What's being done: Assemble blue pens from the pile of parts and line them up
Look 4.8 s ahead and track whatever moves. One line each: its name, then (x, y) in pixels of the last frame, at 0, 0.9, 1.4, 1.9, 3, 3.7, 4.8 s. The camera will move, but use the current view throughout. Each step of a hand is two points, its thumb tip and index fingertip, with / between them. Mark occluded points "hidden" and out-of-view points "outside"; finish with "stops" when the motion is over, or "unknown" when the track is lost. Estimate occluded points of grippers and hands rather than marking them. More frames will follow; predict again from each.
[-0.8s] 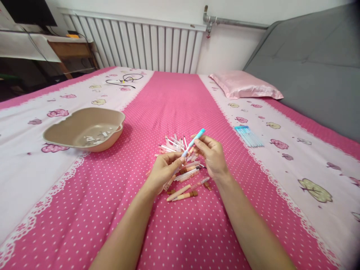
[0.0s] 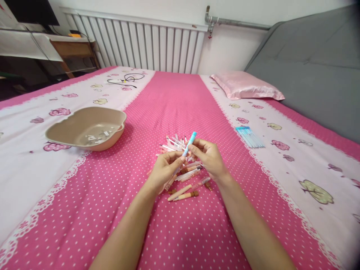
light blue pen: (186, 152) (186, 154) (186, 156) (186, 156) (185, 156) (186, 157) (171, 149)
left hand: (190, 158)/(190, 158) (190, 157)/(193, 159) (186, 157)/(188, 171) (188, 160)/(188, 165) (187, 157)/(190, 166) (192, 163)/(187, 164) (177, 151)/(173, 153)
right hand: (189, 146)/(187, 146) (187, 152)/(184, 141) (188, 154)/(183, 142) (187, 155)/(186, 147) (187, 152)/(183, 138) (186, 157)/(182, 143) (187, 149)/(183, 140)

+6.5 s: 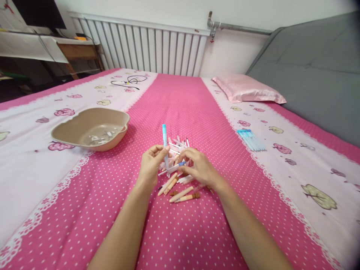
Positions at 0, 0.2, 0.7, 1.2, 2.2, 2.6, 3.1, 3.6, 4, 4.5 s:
light blue pen: (166, 149) (173, 151) (191, 159) (192, 161) (169, 146) (171, 142) (221, 125) (254, 137) (247, 136) (244, 137)
small blue pen cap: (182, 164) (191, 148) (209, 139) (204, 140) (162, 125) (162, 122) (223, 106) (253, 122) (240, 124) (238, 128)
left hand: (171, 147)/(168, 151) (180, 153)/(175, 155) (192, 166)/(189, 167) (195, 169)/(191, 169) (180, 151)/(172, 152) (180, 151)/(173, 148) (181, 151)/(175, 149) (180, 151)/(175, 149) (183, 152)/(176, 151) (183, 153)/(177, 151)
right hand: (178, 168)/(180, 163) (189, 150)/(189, 146) (214, 134)/(209, 135) (209, 136)/(209, 138) (175, 168)/(177, 162) (177, 162)/(179, 160) (217, 141)/(219, 141) (250, 150)/(251, 150) (249, 146)/(248, 145) (248, 146)/(248, 145)

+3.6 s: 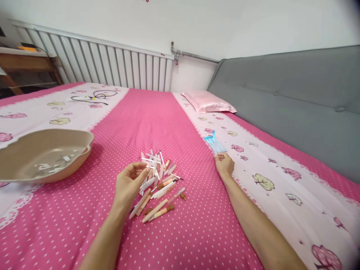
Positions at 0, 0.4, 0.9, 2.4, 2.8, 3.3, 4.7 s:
small blue pen cap: (214, 132) (206, 135) (204, 138) hidden hidden hidden hidden
left hand: (151, 168)/(146, 166) (154, 169)/(149, 168) (154, 170)/(149, 168) (86, 251)/(86, 244) outside outside outside
right hand: (216, 156)/(217, 155) (215, 152)/(215, 151) (215, 152)/(215, 151) (241, 198)/(246, 190) (252, 236)/(258, 217) unknown

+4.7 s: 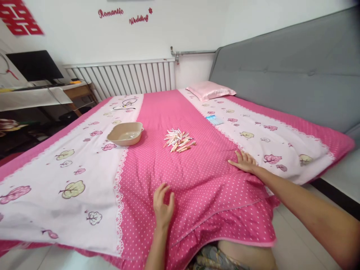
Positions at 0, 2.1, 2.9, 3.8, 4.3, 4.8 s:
right hand: (228, 160)/(236, 152) (219, 154)/(226, 146) (171, 133)/(171, 130) (178, 139)/(174, 140) (180, 138)/(176, 136) (179, 137)/(177, 136)

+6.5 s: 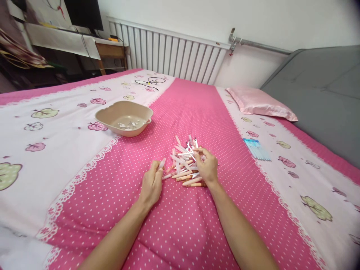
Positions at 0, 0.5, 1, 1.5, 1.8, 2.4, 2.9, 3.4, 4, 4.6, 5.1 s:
translucent pink pen barrel: (161, 166) (166, 168) (168, 169) (167, 170) (167, 171) (167, 172) (164, 174) (157, 162) (155, 162) (160, 167) (160, 167)
thin white pen refill: (190, 153) (190, 149) (191, 156) (189, 157) (188, 158) (182, 161) (173, 166) (162, 154) (160, 154) (166, 160) (167, 160)
left hand: (161, 168)/(161, 174) (164, 169)/(165, 176) (165, 170)/(165, 178) (166, 172)/(165, 179) (166, 172)/(166, 179) (166, 173)/(165, 180) (167, 173)/(168, 179) (157, 165)/(160, 166) (153, 166)/(155, 169) (158, 169)/(158, 173) (158, 169)/(159, 172)
right hand: (196, 153)/(193, 151) (202, 148)/(198, 147) (204, 147)/(200, 151) (202, 147)/(198, 151) (201, 148)/(197, 151) (194, 151)/(190, 150) (184, 158)/(178, 155) (206, 151)/(206, 143) (197, 163)/(196, 154) (198, 162)/(194, 158) (199, 163)/(195, 160)

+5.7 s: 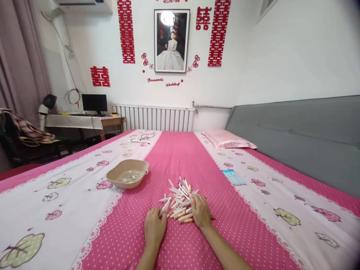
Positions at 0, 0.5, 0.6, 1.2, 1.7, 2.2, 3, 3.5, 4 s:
left hand: (162, 212)/(162, 217) (163, 212)/(163, 218) (164, 212)/(163, 218) (168, 212)/(166, 219) stops
right hand: (193, 199)/(190, 199) (194, 199)/(191, 200) (194, 199)/(191, 199) (197, 200)/(195, 200) (210, 196)/(208, 192) (219, 221)/(218, 217) outside outside (176, 264)/(177, 262)

